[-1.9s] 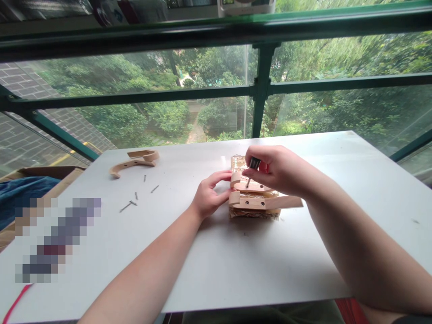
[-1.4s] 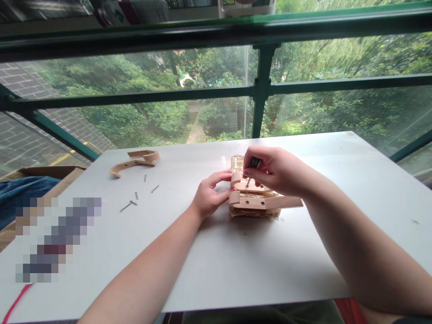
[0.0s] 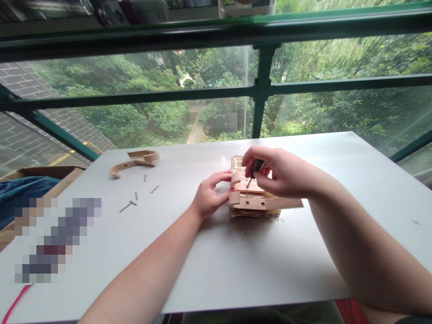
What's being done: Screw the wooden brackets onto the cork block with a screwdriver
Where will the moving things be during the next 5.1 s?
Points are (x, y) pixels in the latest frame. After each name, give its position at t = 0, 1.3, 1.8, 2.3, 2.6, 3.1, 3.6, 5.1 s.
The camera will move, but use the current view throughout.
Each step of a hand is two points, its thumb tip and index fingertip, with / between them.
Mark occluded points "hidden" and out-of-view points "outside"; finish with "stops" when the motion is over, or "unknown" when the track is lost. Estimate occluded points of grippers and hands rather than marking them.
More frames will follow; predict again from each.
right hand: (258, 177)/(245, 170) (264, 174)/(251, 169) (254, 172)/(261, 168) (249, 174)/(248, 169) (261, 173)/(250, 165) (252, 175)/(262, 166) (250, 173)/(245, 168) (249, 170)/(266, 168)

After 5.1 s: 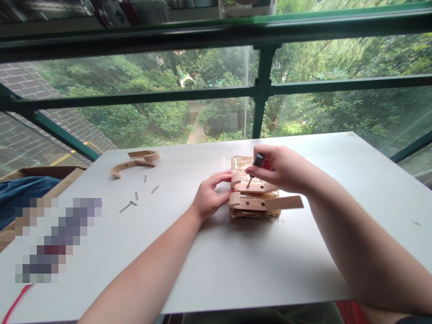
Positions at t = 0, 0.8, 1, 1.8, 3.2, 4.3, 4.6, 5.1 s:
right hand: (249, 171)/(266, 169) (262, 179)/(245, 167) (263, 177)/(247, 169) (258, 172)/(249, 167) (249, 169)/(257, 169) (257, 177)/(247, 171) (263, 174)/(248, 172) (259, 173)/(255, 170)

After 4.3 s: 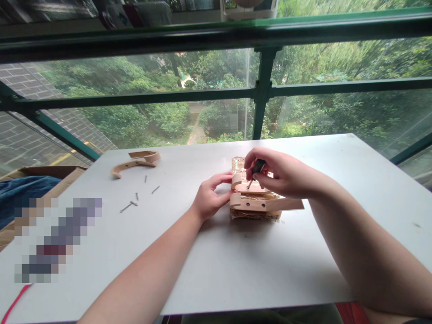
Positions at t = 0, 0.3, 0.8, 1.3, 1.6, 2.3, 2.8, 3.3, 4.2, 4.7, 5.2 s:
right hand: (258, 178)/(248, 172) (264, 175)/(249, 173) (260, 174)/(255, 171) (255, 173)/(257, 172) (253, 181)/(250, 181) (261, 180)/(248, 178) (253, 177)/(262, 175) (255, 179)/(247, 169) (247, 176)/(253, 177) (250, 170)/(251, 171) (262, 180)/(251, 175)

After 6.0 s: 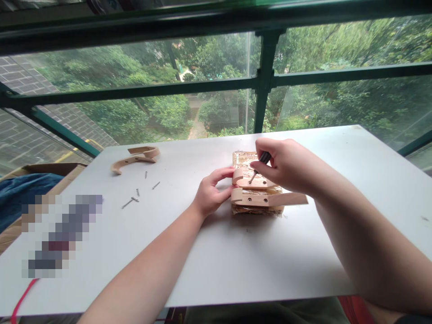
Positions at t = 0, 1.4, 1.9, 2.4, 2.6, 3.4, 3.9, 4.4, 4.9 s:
small black-handled screwdriver: (261, 163) (255, 165) (254, 163) (253, 165) (255, 165) (251, 165) (255, 165) stops
right hand: (257, 164)/(267, 163) (253, 173)/(261, 170) (251, 170)/(248, 162) (263, 170)/(245, 161) (261, 169)/(248, 164) (251, 173)/(241, 158) (268, 167)/(248, 153) (260, 165)/(250, 161) (249, 167)/(256, 161)

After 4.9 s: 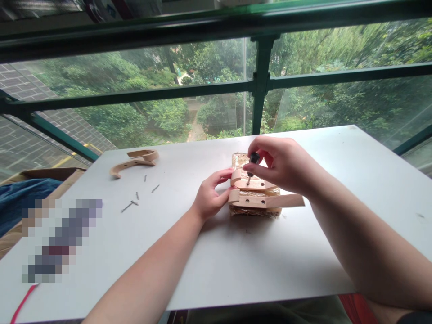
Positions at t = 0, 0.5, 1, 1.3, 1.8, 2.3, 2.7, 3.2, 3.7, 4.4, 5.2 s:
small black-handled screwdriver: (253, 164) (252, 168) (251, 165) (254, 166) (252, 167) (252, 167) (258, 165) (254, 170) (256, 167) (261, 164) (266, 155)
right hand: (247, 168)/(254, 162) (253, 171)/(244, 173) (254, 168)/(241, 159) (250, 172)/(253, 168) (251, 173)/(249, 172) (259, 172)/(251, 170) (255, 170)/(262, 165) (258, 177)/(249, 175) (259, 169)/(255, 170) (256, 165)/(262, 163) (257, 160)/(264, 155)

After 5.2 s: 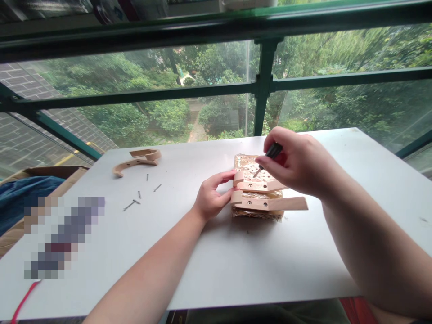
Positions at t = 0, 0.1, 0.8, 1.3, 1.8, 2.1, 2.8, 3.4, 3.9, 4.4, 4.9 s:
small black-handled screwdriver: (270, 156) (272, 154) (266, 158) (267, 160) (268, 163) (272, 163) (265, 164) (261, 166) (261, 168) (260, 168) (263, 165)
right hand: (261, 161)/(268, 155) (262, 160)/(271, 156) (260, 162)/(265, 160) (261, 162)/(267, 160) (264, 166)/(266, 164) (268, 165)/(270, 162) (262, 168)/(264, 166) (259, 170)/(257, 168) (270, 171)/(260, 169) (260, 173)/(265, 170) (256, 167)/(273, 169)

